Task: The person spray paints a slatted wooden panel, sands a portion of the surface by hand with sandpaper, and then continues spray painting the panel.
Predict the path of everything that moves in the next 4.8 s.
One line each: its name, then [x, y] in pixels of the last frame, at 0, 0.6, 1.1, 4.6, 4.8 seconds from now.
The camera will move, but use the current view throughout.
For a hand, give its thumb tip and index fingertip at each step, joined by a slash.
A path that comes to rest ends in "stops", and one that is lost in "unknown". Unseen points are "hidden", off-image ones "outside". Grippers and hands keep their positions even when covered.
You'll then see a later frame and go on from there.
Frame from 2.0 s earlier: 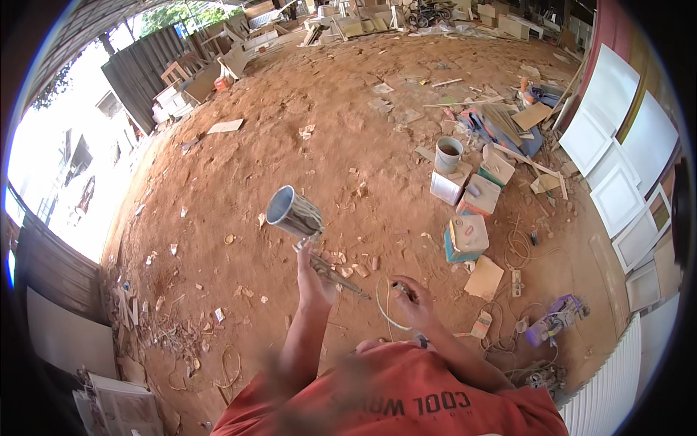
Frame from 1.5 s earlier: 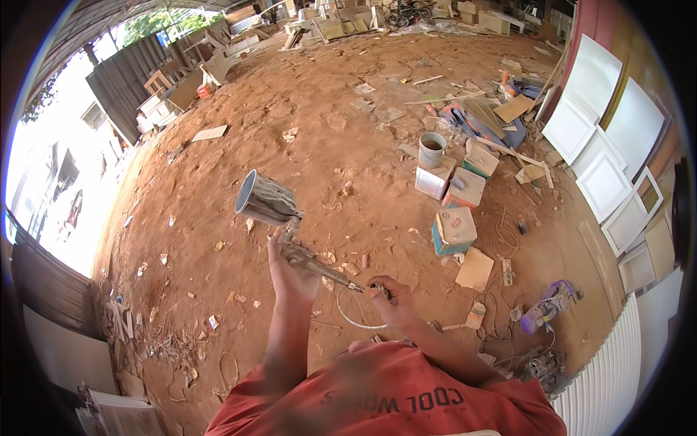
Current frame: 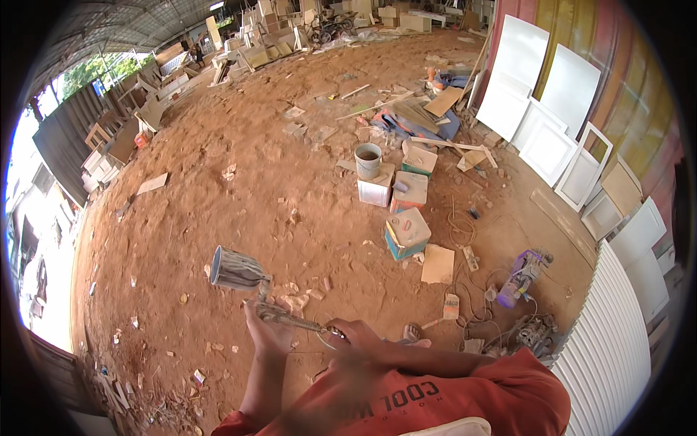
metal paint spray gun with cup: [253, 286] [255, 274] [303, 270] [446, 247] [458, 239]
thin air hose: [327, 344] [336, 354] [366, 336] [454, 264] [468, 261]
left hand: [251, 298]/[266, 298] [253, 281]/[266, 283] [311, 282]/[314, 278] [455, 255]/[447, 258] [465, 248]/[459, 251]
right hand: [327, 338]/[328, 327] [320, 324]/[322, 312] [424, 316]/[429, 313] [492, 294]/[489, 299] [523, 291]/[526, 296]

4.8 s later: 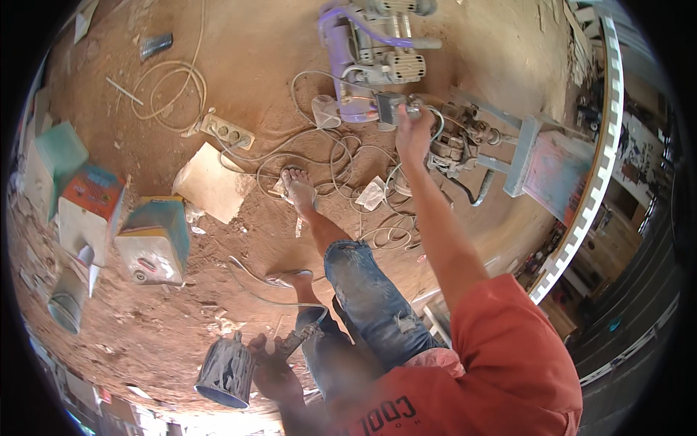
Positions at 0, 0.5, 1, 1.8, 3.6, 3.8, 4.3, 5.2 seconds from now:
metal paint spray gun with cup: [237, 366] [232, 366] [232, 371] [266, 395] [274, 404] [272, 425] outside outside
thin air hose: [268, 302] [283, 297] [263, 308] [276, 327] hidden outside outside [301, 425]
purple portable air compressor: [370, 60] [370, 60] [368, 55] [282, 89] [294, 121] [294, 121] hidden hidden
left hand: [260, 364]/[251, 345] [266, 364]/[255, 344] [247, 368]/[244, 350] [281, 395]/[270, 373] [288, 407]/[282, 398] [291, 435]/[282, 428] outside/[299, 434] outside/[298, 435]
right hand: [400, 116]/[410, 114] [399, 111]/[407, 106] [374, 49]/[390, 36] [242, 97]/[252, 88] [328, 356]/[290, 357] [316, 409]/[285, 420] outside outside/[285, 432]

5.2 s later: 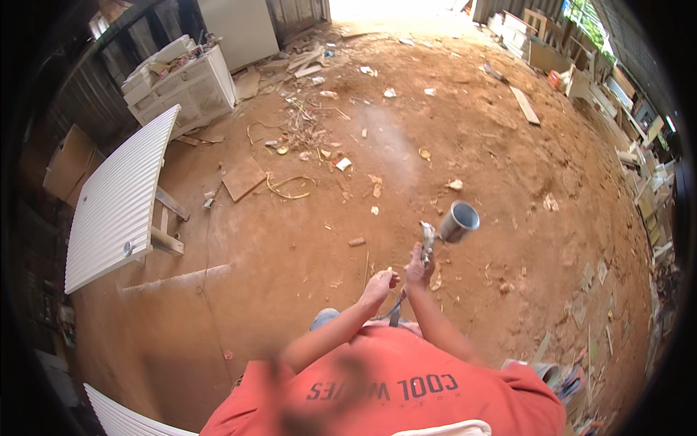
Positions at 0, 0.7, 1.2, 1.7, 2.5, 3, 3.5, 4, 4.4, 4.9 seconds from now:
metal paint spray gun with cup: [448, 229] hidden hidden hidden [477, 225] [467, 229] [446, 252] [439, 250] [433, 247] [414, 255]
thin air hose: [392, 311] hidden hidden hidden [427, 286] [411, 294] [414, 284] [412, 283] [406, 282] hidden
left hand: [392, 270]/[400, 277] [261, 369]/[299, 340] [253, 305]/[280, 293] [305, 298]/[321, 291] [314, 296]/[310, 305] [294, 331]/[294, 338] [306, 320]/[304, 323] [307, 323]/[306, 325] [307, 324]/[306, 325] [395, 249]/[386, 258]
right hand: [419, 246]/[414, 256] [453, 227]/[447, 239] [461, 230]/[455, 241] [466, 235]/[459, 245] [460, 228]/[455, 239] [444, 242]/[442, 252] [426, 265]/[431, 266] [420, 265]/[425, 267] [414, 263]/[421, 266] [402, 272]/[412, 265]

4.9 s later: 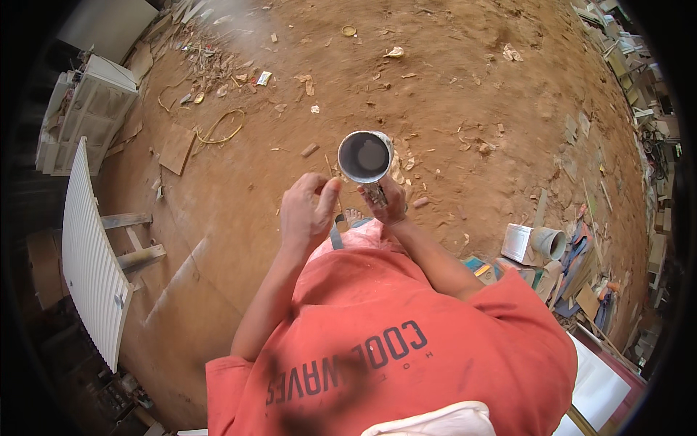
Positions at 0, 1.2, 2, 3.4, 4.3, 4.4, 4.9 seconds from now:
metal paint spray gun with cup: [367, 163] [360, 186] [371, 171] [458, 144] [236, 156] [202, 165] [126, 213]
thin air hose: hidden hidden hidden [402, 231] [293, 231] [259, 232] [161, 248]
left hand: [332, 180]/[327, 190] [338, 194]/[339, 210] [317, 193]/[322, 207] [312, 224]/[310, 223] [278, 277]/[285, 286] [253, 281]/[261, 284] [143, 285]/[138, 295]
right hand: [359, 189]/[369, 176] [359, 211]/[364, 194] [363, 202]/[367, 189] [433, 167]/[429, 172] [253, 190]/[254, 187] [219, 197]/[222, 193] [137, 229]/[143, 225]

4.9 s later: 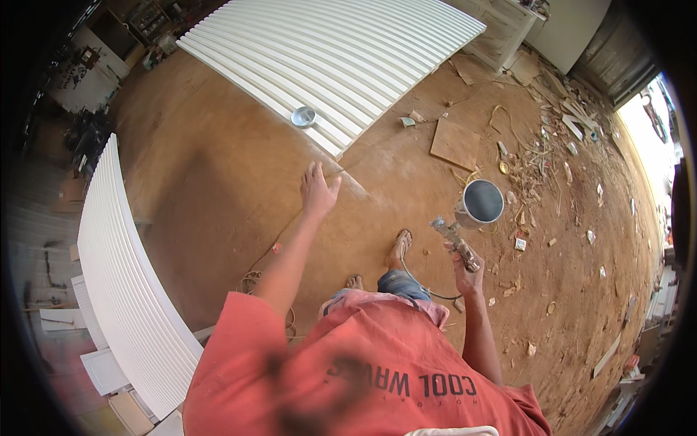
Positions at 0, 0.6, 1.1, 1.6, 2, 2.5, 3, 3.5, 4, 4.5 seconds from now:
metal paint spray gun with cup: [470, 216] [445, 163] [452, 144] [454, 146] [452, 145] [448, 145] [450, 148] [518, 158] [503, 127] [432, 117]
thin air hose: [433, 294] hidden hidden hidden hidden hidden hidden [496, 237] [474, 220] [447, 220]
round metal paint cup lid: [304, 117] [300, 108] [487, 94] [482, 110] [476, 107] [465, 107] [469, 110] [534, 133] [518, 105] [434, 85]
left hand: [338, 179]/[318, 162] [310, 117]/[297, 100] [488, 120]/[469, 90] [478, 129]/[483, 103] [476, 130]/[481, 103] [462, 132]/[467, 106] [467, 131]/[474, 107] [460, 183]/[462, 193] [478, 191]/[482, 194] [436, 190]/[442, 197]
right hand: [455, 249]/[452, 243] [450, 192]/[447, 182] [451, 169]/[448, 162] [457, 178]/[454, 165] [456, 176]/[454, 163] [457, 178]/[452, 169] [457, 182]/[454, 171] [499, 177]/[496, 183] [485, 145]/[478, 155] [422, 140]/[421, 151]

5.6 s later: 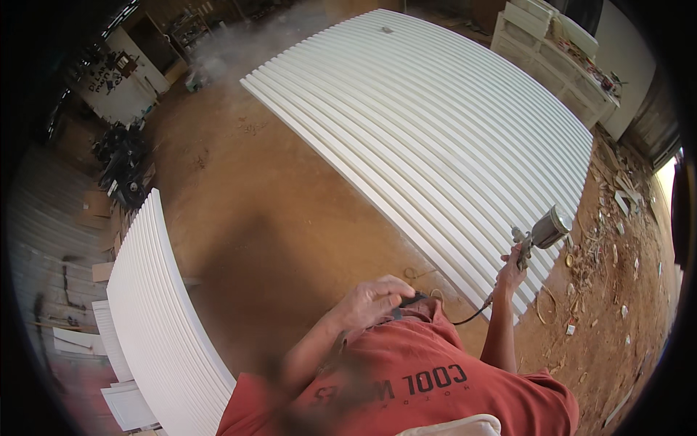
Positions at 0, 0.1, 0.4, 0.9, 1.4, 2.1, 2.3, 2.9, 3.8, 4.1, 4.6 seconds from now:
metal paint spray gun with cup: [538, 235] [516, 214] [444, 167] [323, 116] [277, 83] [297, 92] [298, 97] [340, 112] [349, 125] [363, 184] [302, 114]
thin air hose: [468, 318] [458, 307] [412, 268] [302, 194] [275, 170] [248, 145] [242, 140] [262, 159] [266, 158] [277, 187] [277, 154]
round metal paint cup lid: [560, 219] [536, 194] [460, 144] [330, 95] [282, 67] [307, 80] [309, 85] [354, 97] [368, 113] [384, 176] [315, 105]
left hand: [399, 300]/[407, 294] [383, 333]/[402, 320] [191, 250]/[200, 265] [132, 143]/[130, 154] [150, 78]/[151, 78] [188, 44]/[189, 42] [169, 52]/[168, 49] [167, 43]/[165, 40] [288, 97]/[290, 85] [292, 101]/[297, 87] [305, 107]/[314, 94]
right hand: [518, 245]/[511, 249] [496, 227]/[492, 234] [425, 186]/[428, 194] [307, 133]/[314, 144] [267, 98]/[271, 107] [278, 105]/[283, 111] [281, 106]/[287, 110] [322, 116]/[327, 130] [326, 128]/[333, 135] [346, 178]/[343, 189] [278, 125]/[284, 126]

